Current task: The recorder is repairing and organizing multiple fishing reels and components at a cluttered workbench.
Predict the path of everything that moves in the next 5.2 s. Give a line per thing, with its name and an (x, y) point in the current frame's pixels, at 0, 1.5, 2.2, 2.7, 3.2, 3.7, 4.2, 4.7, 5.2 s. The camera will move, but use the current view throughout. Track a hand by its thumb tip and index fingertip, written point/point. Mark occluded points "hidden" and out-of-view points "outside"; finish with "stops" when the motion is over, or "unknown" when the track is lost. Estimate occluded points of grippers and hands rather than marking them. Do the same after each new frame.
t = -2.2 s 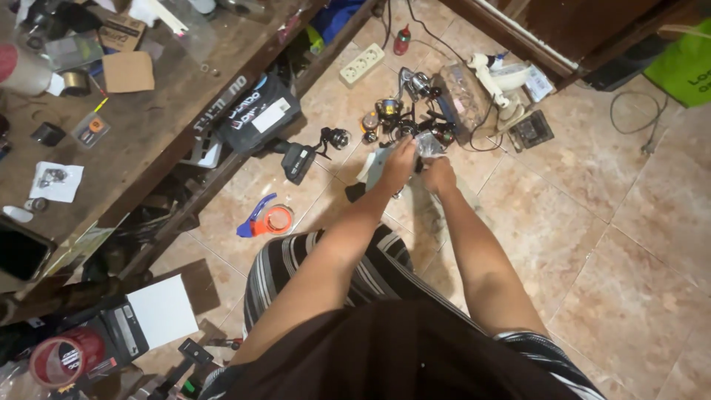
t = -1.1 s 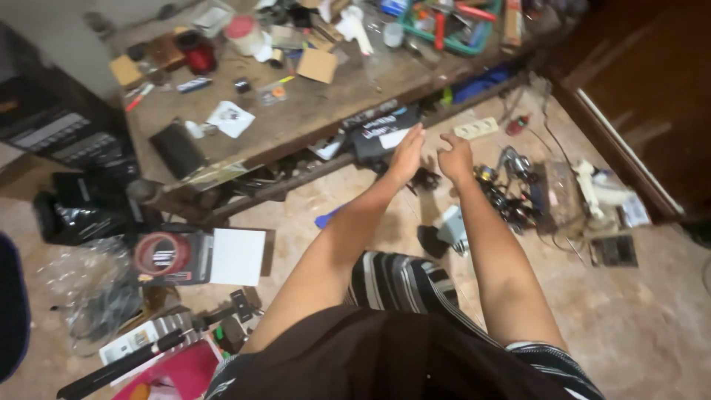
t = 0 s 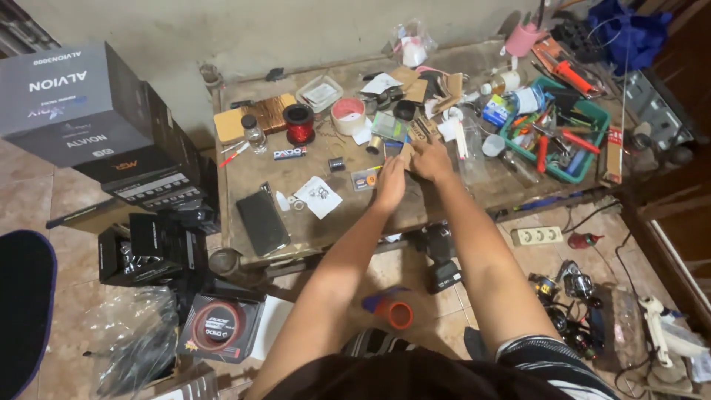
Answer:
brown cardboard pieces: (408, 157) (423, 184) (436, 156) (437, 143) (472, 91) (456, 92) (467, 94) (527, 113) (594, 197)
left hand: (400, 161)/(400, 156) (418, 194)/(410, 167) (416, 157)/(420, 151) (419, 143)/(417, 135) (433, 107)/(425, 92) (441, 107)/(428, 90) (440, 114)/(435, 101) (504, 135)/(505, 115) (568, 220)/(568, 197)
right hand: (414, 153)/(412, 142) (425, 162)/(429, 137) (461, 141)/(456, 135) (438, 149)/(439, 142) (474, 97)/(484, 93) (461, 99)/(464, 96) (475, 102)/(477, 99) (508, 123)/(509, 121) (581, 208)/(579, 204)

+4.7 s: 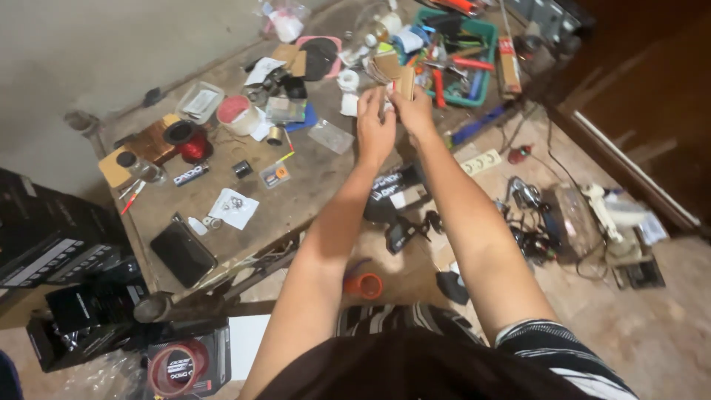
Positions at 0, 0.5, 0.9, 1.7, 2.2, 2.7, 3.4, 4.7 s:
brown cardboard pieces: (400, 78) (491, 137) (553, 214) (606, 307) (575, 302) (583, 314) stops
spool of red fishing line: (189, 142) (189, 142) (189, 142) (189, 142) (189, 142) (189, 142) (189, 142) (117, 173)
left hand: (389, 107)/(382, 87) (481, 166)/(474, 144) (538, 229)/(537, 212) (588, 321)/(589, 314) (577, 296)/(573, 295) (529, 237)/(526, 224) (366, 190)/(359, 175) (133, 171)/(114, 165)
right hand: (392, 92)/(393, 88) (487, 153)/(486, 147) (544, 225)/(541, 224) (591, 315)/(589, 320) (594, 299)/(592, 295) (543, 236)/(541, 231) (389, 184)/(388, 172) (130, 173)/(128, 157)

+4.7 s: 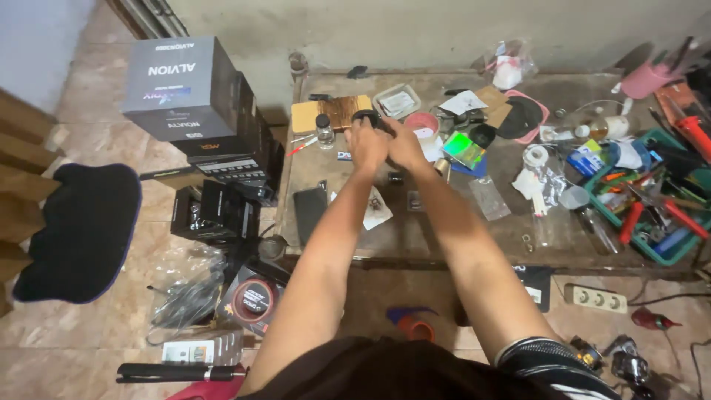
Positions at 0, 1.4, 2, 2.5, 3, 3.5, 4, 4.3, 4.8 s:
spool of red fishing line: (366, 124) (686, 202) outside outside outside outside outside outside outside
left hand: (379, 131)/(368, 117) (657, 165)/(640, 129) outside outside outside outside outside outside outside
right hand: (378, 133)/(383, 117) outside outside outside outside outside outside outside outside

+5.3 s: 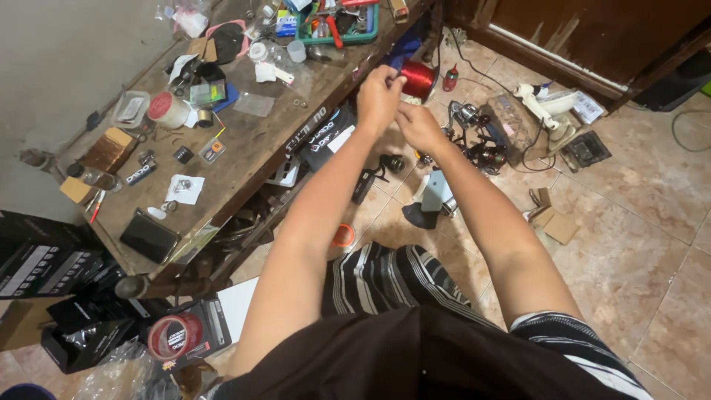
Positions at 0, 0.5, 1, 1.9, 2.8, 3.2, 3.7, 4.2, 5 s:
spool of red fishing line: (414, 79) (410, 101) (404, 82) (415, 95) (424, 101) (416, 112) (444, 140) (474, 177) (540, 185)
left hand: (402, 75)/(394, 73) (395, 94)/(392, 86) (397, 83)/(393, 75) (400, 96)/(401, 95) (410, 105)/(410, 104) (403, 109)/(397, 105) (432, 142)/(438, 132) (465, 176)/(468, 174) (513, 174)/(507, 169)
right hand: (393, 112)/(387, 106) (438, 81)/(432, 81) (405, 104)/(401, 108) (435, 92)/(425, 94) (437, 120)/(427, 122) (436, 99)/(429, 102) (447, 140)/(441, 130) (477, 179)/(476, 174) (527, 193)/(529, 192)

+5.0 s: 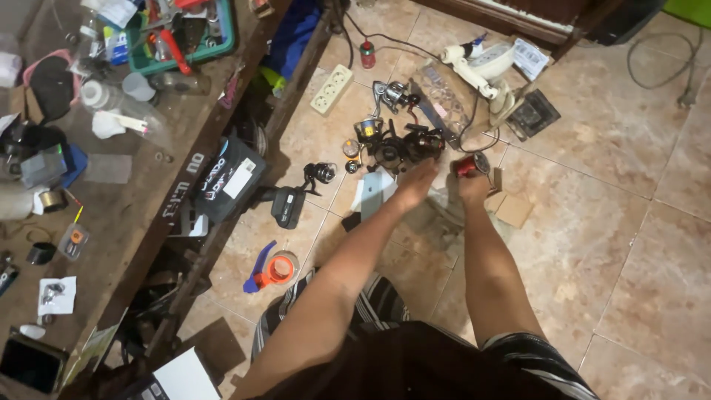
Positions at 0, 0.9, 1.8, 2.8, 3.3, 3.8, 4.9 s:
spool of red fishing line: (470, 167) (478, 150) stops
clear tape roll with red core: (11, 201) (11, 201) (11, 201) (5, 177) (132, 136) (311, 126) (327, 115)
left hand: (436, 168)/(432, 159) (307, 155)/(308, 141) (62, 222)/(65, 207) (26, 214)/(27, 203) (139, 176)/(140, 158) (292, 159)/(294, 144) (290, 151)/(297, 147)
right hand: (461, 173)/(463, 171) (349, 152)/(350, 137) (83, 206)/(73, 191) (14, 195)/(3, 195) (132, 172)/(126, 170) (305, 159)/(298, 152) (312, 139)/(313, 127)

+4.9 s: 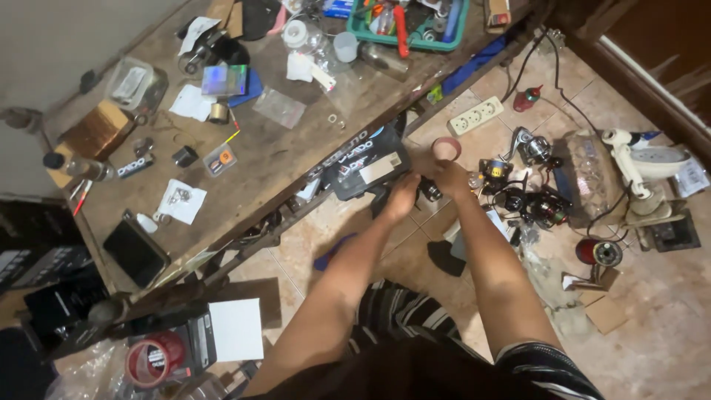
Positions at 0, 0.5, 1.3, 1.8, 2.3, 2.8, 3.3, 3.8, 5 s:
black Daido box with white label: (369, 166) (360, 160) (398, 191) (437, 225) (447, 234) (446, 227) (405, 250) stops
small holographic plastic box: (226, 80) (226, 80) (226, 80) (226, 80) (226, 80) (226, 80) (226, 80) (226, 80) (211, 122)
left hand: (417, 175)/(419, 172) (350, 184)/(354, 180) (370, 206)/(355, 193) (406, 236)/(410, 232) (411, 244)/(405, 238) (405, 233)/(402, 225) (348, 202)/(342, 190) (224, 182)/(221, 165) (198, 174)/(186, 158)
right hand: (434, 170)/(438, 159) (383, 156)/(377, 160) (426, 203)/(425, 198) (464, 235)/(462, 231) (469, 240)/(467, 241) (472, 226)/(475, 228) (413, 205)/(438, 195) (273, 157)/(275, 136) (213, 147)/(212, 115)

